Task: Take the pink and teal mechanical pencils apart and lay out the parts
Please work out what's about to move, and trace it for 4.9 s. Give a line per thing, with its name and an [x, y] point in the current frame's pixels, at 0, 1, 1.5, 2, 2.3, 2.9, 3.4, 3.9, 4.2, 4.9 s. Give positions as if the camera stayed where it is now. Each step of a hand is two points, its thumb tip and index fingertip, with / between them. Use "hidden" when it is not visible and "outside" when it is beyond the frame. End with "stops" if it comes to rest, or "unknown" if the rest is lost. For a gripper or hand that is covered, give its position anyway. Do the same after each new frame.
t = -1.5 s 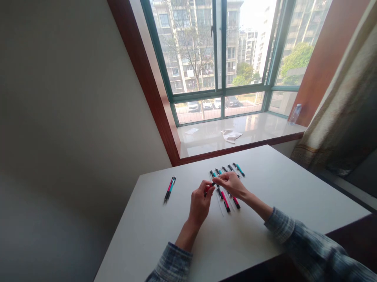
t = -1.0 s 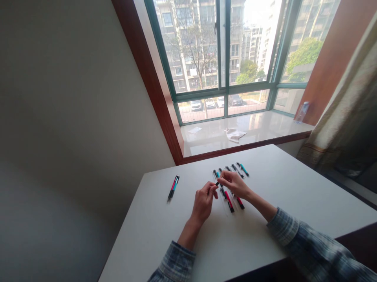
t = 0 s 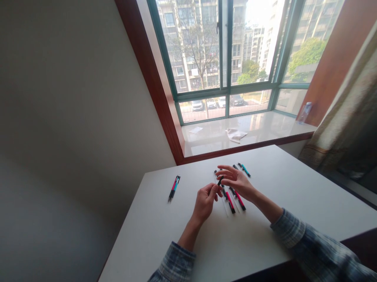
pink pencil barrel: [214, 191] [217, 193] [216, 198] [218, 200] [221, 199] [217, 195] [217, 198] stops
black pencil grip section: [220, 182] [220, 180] [220, 180] [223, 179] [226, 177] [245, 175] [250, 192] [240, 185] [240, 186] hidden
thin inner refill tube: hidden hidden hidden hidden [224, 186] [215, 180] hidden hidden hidden hidden
left hand: [219, 185]/[224, 192] [219, 184]/[224, 192] [220, 185]/[225, 191] [223, 187]/[227, 191] [227, 191]/[228, 192] [219, 188]/[221, 187] stops
right hand: [222, 182]/[218, 169] [222, 181]/[217, 169] [223, 181]/[218, 169] [225, 180]/[221, 168] [229, 177]/[227, 170] [243, 177]/[241, 173] [252, 193]/[248, 187] [241, 187]/[240, 182] [241, 188]/[239, 183] [229, 189]/[226, 185]

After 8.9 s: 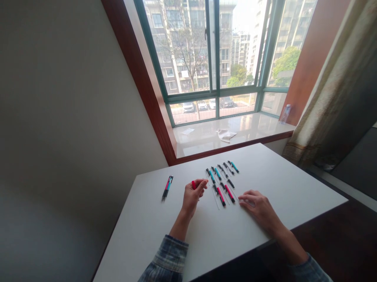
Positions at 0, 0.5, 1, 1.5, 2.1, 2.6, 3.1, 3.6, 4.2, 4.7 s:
pink pencil barrel: [194, 185] [194, 185] [210, 196] [205, 196] [201, 188] [200, 186] [206, 197] [209, 199] [217, 198] [234, 182]
left hand: [207, 181]/[208, 183] [208, 180]/[209, 183] [221, 193]/[221, 194] [221, 193]/[221, 191] [214, 184]/[215, 183] [210, 181]/[212, 177] [206, 180]/[212, 179] [211, 184]/[209, 182] [222, 192]/[219, 190] [219, 189]/[217, 189]
right hand: [241, 201]/[238, 199] [239, 199]/[237, 200] [223, 192]/[222, 190] [222, 185]/[220, 186] [230, 179]/[229, 180] [231, 179]/[229, 180] [216, 197]/[219, 196] [216, 199]/[219, 200] [229, 180]/[227, 176] [244, 179]/[243, 176]

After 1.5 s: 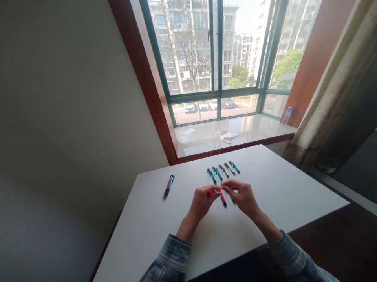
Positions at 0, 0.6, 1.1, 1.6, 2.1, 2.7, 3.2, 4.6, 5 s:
pink pencil barrel: [210, 193] [206, 185] [205, 183] [211, 193] [215, 195] [222, 194] [238, 180] [241, 190] [241, 192]
left hand: [222, 192]/[222, 190] [215, 183]/[216, 183] [211, 181]/[213, 177] [208, 179]/[214, 178] [213, 183]/[211, 181] [223, 192]/[221, 190] [221, 188]/[218, 189] stops
right hand: [224, 185]/[222, 185] [231, 179]/[230, 180] [232, 179]/[230, 180] [217, 196]/[221, 195] [218, 198]/[221, 199] [231, 180]/[228, 176] [246, 179]/[245, 176] [244, 199]/[240, 199] [243, 198]/[239, 195]

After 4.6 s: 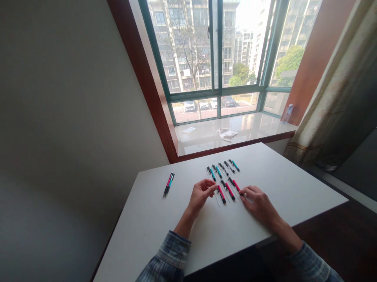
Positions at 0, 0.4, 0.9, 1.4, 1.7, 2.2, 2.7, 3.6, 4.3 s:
left hand: [219, 185]/[217, 187] [220, 185]/[218, 187] [225, 193]/[225, 193] [220, 185]/[220, 182] [216, 182]/[216, 181] [215, 181]/[215, 182] [215, 181]/[215, 182] [169, 177]/[169, 177] [168, 183]/[168, 184]
right hand: [243, 197]/[239, 196] [241, 195]/[238, 193] [225, 191]/[224, 190] [236, 178]/[234, 179] [234, 182]/[232, 184] [234, 183]/[232, 185] [234, 183]/[232, 185] [241, 176]/[240, 177] [237, 181]/[235, 183]

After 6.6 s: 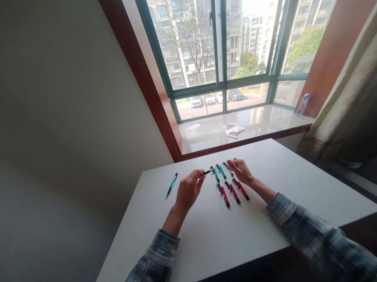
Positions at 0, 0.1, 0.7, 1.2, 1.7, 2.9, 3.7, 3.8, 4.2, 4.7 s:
pink mechanical pencil: [201, 175] [210, 171] [216, 173] [214, 172] [209, 170] [213, 174] [227, 186] [228, 185] [224, 181] [216, 177]
black pencil grip section: [207, 172] [215, 169] [220, 171] [218, 169] [214, 166] [219, 170] [235, 184] [234, 182] [231, 177] [223, 172]
left hand: [205, 176]/[206, 174] [214, 173]/[214, 173] [220, 174]/[220, 174] [216, 173]/[218, 169] [211, 171]/[213, 165] [217, 176]/[219, 173] [234, 186]/[232, 189] [232, 185]/[231, 188] [227, 181]/[227, 184] [220, 177]/[220, 177]
right hand: [228, 162]/[238, 171] [226, 164]/[236, 173] [223, 166]/[230, 173] [225, 166]/[223, 165] [243, 158]/[242, 156] [242, 172]/[247, 173] [236, 178]/[248, 186] [235, 179]/[246, 185] [236, 178]/[236, 179] [228, 169]/[232, 178]

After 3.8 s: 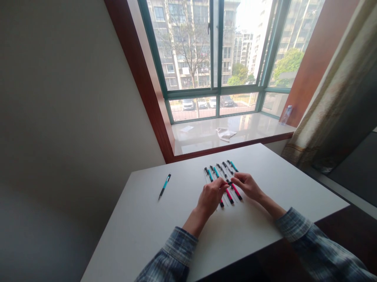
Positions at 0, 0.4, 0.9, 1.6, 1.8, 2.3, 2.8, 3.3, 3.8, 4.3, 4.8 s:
pink mechanical pencil: [224, 185] [221, 180] [213, 177] [212, 178] [213, 179] [214, 180] [215, 182] [212, 182] stops
black pencil grip section: [229, 183] [227, 177] [220, 173] [219, 173] [218, 173] [220, 174] [225, 168] [240, 160] [240, 173] [242, 180] [237, 180]
left hand: [228, 186]/[227, 188] [224, 181]/[223, 184] [217, 178]/[216, 178] [217, 178]/[217, 178] [217, 178]/[217, 178] [218, 179]/[219, 179] [222, 178]/[222, 181] [216, 174]/[217, 176] [212, 172]/[213, 173] [214, 174]/[213, 175] [215, 175]/[215, 177]
right hand: [231, 180]/[240, 185] [232, 178]/[232, 180] [224, 170]/[228, 179] [221, 172]/[220, 172] [223, 172]/[220, 165] [223, 173]/[220, 163] [230, 166]/[228, 154] [241, 157]/[240, 152] [240, 176]/[238, 175] [243, 184]/[241, 179] [240, 183]/[238, 179]

